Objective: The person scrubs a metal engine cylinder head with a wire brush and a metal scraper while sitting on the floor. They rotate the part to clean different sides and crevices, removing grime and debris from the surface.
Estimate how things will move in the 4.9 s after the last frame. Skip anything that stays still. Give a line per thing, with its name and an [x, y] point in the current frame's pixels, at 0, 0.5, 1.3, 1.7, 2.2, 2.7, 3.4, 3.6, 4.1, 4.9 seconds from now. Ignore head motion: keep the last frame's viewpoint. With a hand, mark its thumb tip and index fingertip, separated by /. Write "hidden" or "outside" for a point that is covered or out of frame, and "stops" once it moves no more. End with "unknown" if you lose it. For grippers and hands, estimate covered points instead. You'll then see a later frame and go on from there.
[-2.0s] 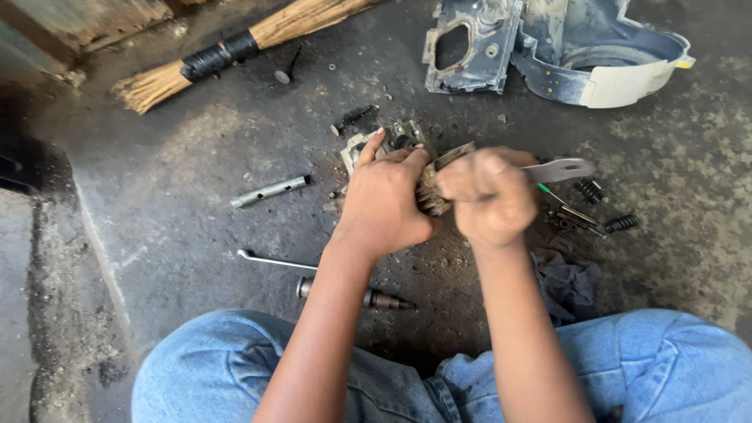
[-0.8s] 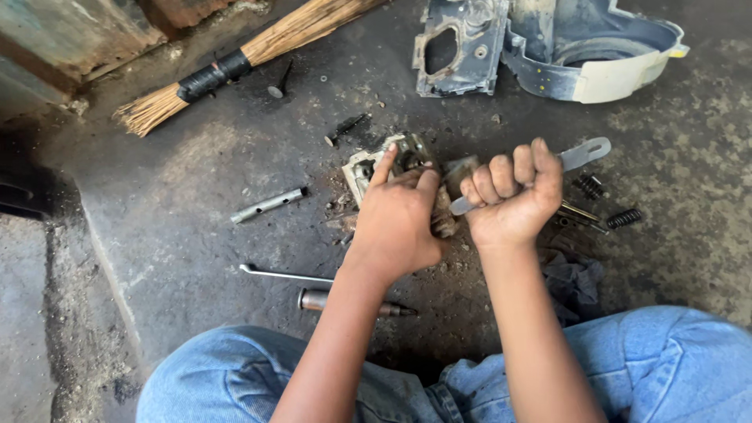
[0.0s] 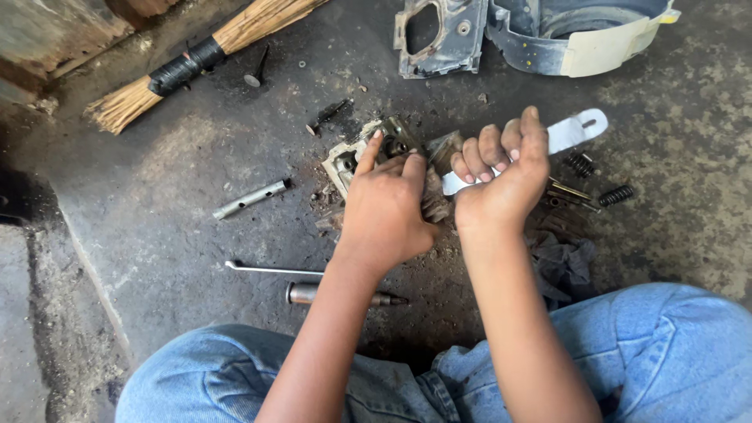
finned metal engine cylinder head: [394, 172] [385, 177] [375, 167] [357, 181] [374, 174] [376, 169] [381, 171] [377, 168] [380, 172] [393, 171]
flat metal scraper blade: [524, 152] [543, 155] [503, 157] [559, 158] [490, 180] [460, 213] [411, 234] [411, 234] [485, 221] [471, 223]
left hand: [430, 224]/[417, 172] [412, 227]/[395, 159] [410, 214]/[397, 169] [383, 235]/[346, 158] [377, 235]/[373, 164] [384, 232]/[370, 158] [380, 227]/[377, 159] [384, 226]/[371, 156] [384, 232]/[370, 157] [373, 223]/[394, 166]
right hand: [534, 111]/[517, 157] [573, 110]/[560, 146] [519, 114]/[489, 156] [583, 118]/[561, 147] [485, 175]/[468, 173] [458, 225]/[426, 201] [461, 236]/[464, 231] [439, 259]/[415, 237] [472, 241]/[467, 215] [436, 228]/[428, 205]

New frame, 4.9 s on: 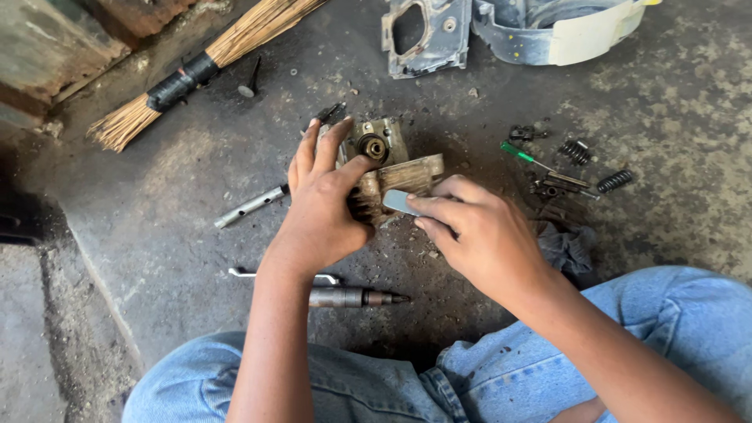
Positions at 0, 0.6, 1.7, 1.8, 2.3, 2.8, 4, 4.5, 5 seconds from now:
flat metal scraper blade: [447, 215] [454, 216] [486, 204] [481, 218] [462, 219] [476, 208] [470, 227] [466, 227] [489, 188]
left hand: [360, 223]/[377, 165] [370, 226]/[370, 160] [390, 225]/[374, 162] [399, 220]/[376, 158] [404, 222]/[377, 157] [388, 209]/[370, 151] [395, 230]/[382, 171] [403, 228]/[386, 173] [399, 236]/[392, 187]
right hand: [420, 223]/[411, 201] [428, 230]/[406, 204] [446, 208]/[442, 182] [438, 222]/[436, 197] [423, 213]/[422, 199] [432, 211]/[433, 192] [427, 224]/[434, 210] [424, 224]/[432, 222] [440, 193]/[446, 192]

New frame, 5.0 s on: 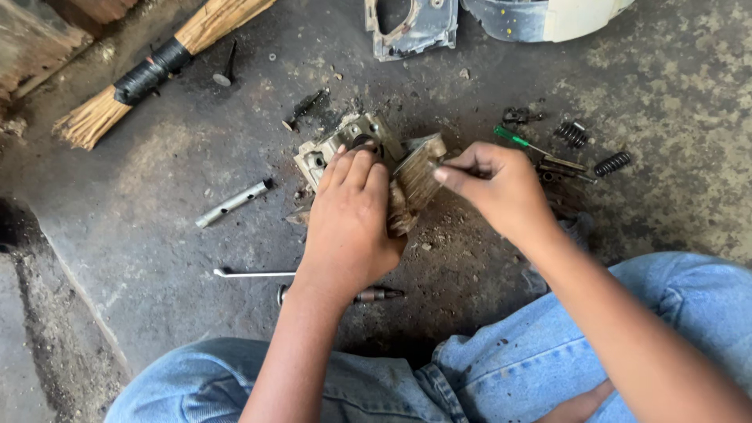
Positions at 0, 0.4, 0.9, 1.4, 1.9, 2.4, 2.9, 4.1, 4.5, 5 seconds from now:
finned metal engine cylinder head: [370, 170] [374, 171] [373, 167] [374, 174] [373, 176] [376, 169] [374, 163] [370, 157] [360, 163] [351, 155]
flat metal scraper blade: [484, 176] [472, 184] [461, 201] [469, 190] [476, 181] [486, 169] [469, 186] [467, 181] [488, 163] [474, 185]
left hand: [389, 229]/[381, 177] [391, 224]/[385, 174] [399, 226]/[388, 173] [403, 224]/[389, 175] [404, 231]/[395, 181] [395, 221]/[391, 178] [398, 221]/[390, 177] [404, 206]/[377, 159] [409, 208]/[378, 153] [367, 208]/[346, 146]
right hand: [432, 182]/[439, 181] [429, 191]/[437, 200] [425, 196]/[439, 196] [431, 183]/[442, 188] [431, 178]/[448, 193] [440, 165]/[451, 178] [432, 192]/[443, 200] [427, 180]/[444, 192] [442, 154]/[466, 163] [429, 193]/[448, 170]

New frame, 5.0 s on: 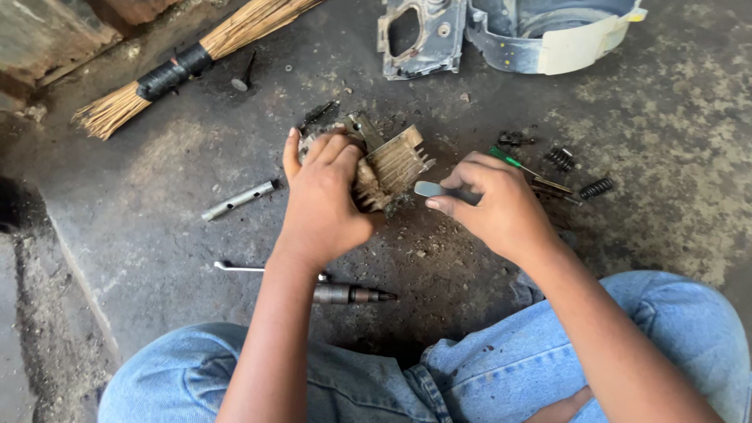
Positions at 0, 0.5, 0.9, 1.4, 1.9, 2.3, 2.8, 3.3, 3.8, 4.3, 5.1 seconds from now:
finned metal engine cylinder head: [363, 165] [371, 166] [372, 168] [375, 172] [374, 169] [372, 168] [372, 164] [351, 154] [360, 156] stops
flat metal scraper blade: [472, 200] [470, 207] [470, 214] [471, 212] [470, 208] [463, 212] [440, 230] [457, 197] [451, 192] [441, 210] [462, 182]
left hand: [374, 214]/[359, 156] [368, 218]/[363, 157] [372, 220]/[365, 153] [394, 225]/[382, 175] [394, 221]/[370, 174] [388, 225]/[382, 174] [393, 214]/[372, 173] [365, 201]/[337, 153] [373, 202]/[351, 163] [386, 199]/[353, 159] [385, 203]/[362, 157]
right hand: [431, 204]/[450, 185] [421, 199]/[444, 193] [422, 204]/[446, 201] [431, 206]/[449, 207] [424, 204]/[437, 189] [423, 211]/[439, 205] [430, 193]/[433, 204] [430, 191]/[441, 179] [420, 174]/[421, 176] [411, 183]/[415, 175] [432, 162]/[433, 161]

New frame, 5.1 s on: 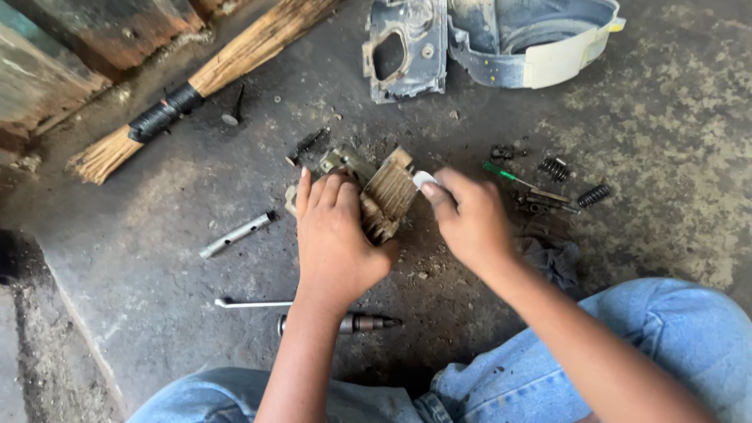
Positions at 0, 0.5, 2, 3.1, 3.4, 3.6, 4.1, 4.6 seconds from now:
finned metal engine cylinder head: [356, 196] [364, 206] [377, 215] [340, 208] [368, 232] [371, 231] [395, 221] [446, 212]
flat metal scraper blade: [461, 208] [485, 245] [475, 265] [527, 175] [526, 174] [524, 174] [459, 262] [510, 216]
left hand: [386, 238]/[358, 195] [401, 234]/[369, 199] [410, 254]/[387, 208] [356, 218]/[326, 212] [319, 203]/[325, 205] [336, 202]/[337, 202] [383, 267]/[373, 220] [406, 275]/[393, 225]
right hand: [429, 190]/[430, 189] [432, 217]/[440, 234] [428, 237]/[433, 240] [503, 151]/[504, 156] [500, 147]/[505, 158] [499, 149]/[501, 161] [458, 219]/[445, 216] [534, 178]/[517, 178]

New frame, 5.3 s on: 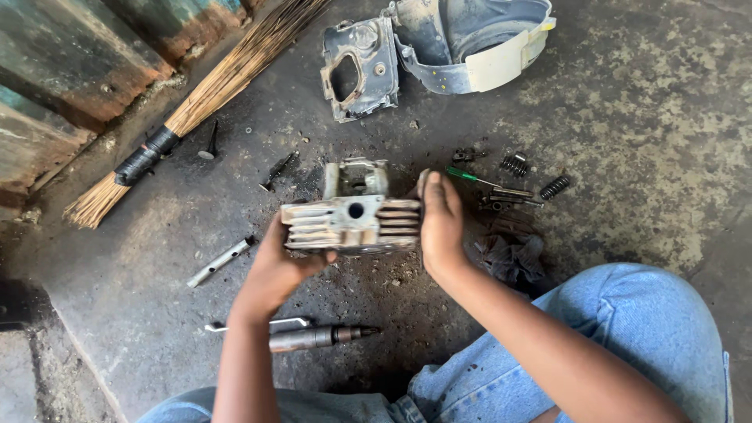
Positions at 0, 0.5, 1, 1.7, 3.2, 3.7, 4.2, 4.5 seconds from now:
finned metal engine cylinder head: [354, 214] [335, 219] [313, 248] [321, 241] [313, 246] [312, 242] [316, 249] [319, 248]
flat metal scraper blade: [422, 220] [411, 220] [376, 250] [432, 218] [410, 236] [438, 174] [409, 240] [441, 185]
left hand: [332, 261]/[314, 218] [271, 215]/[285, 215] [253, 235]/[262, 231] [250, 232]/[260, 230] [254, 240]/[257, 238] [246, 241]/[249, 236] [253, 240]/[240, 224] [254, 239]/[239, 223]
right hand: [437, 172]/[421, 191] [416, 178]/[396, 185] [367, 206]/[346, 222] [395, 224]/[384, 206] [373, 250]/[376, 245] [397, 183]/[404, 176] [372, 257]/[376, 251] [408, 184]/[407, 186]

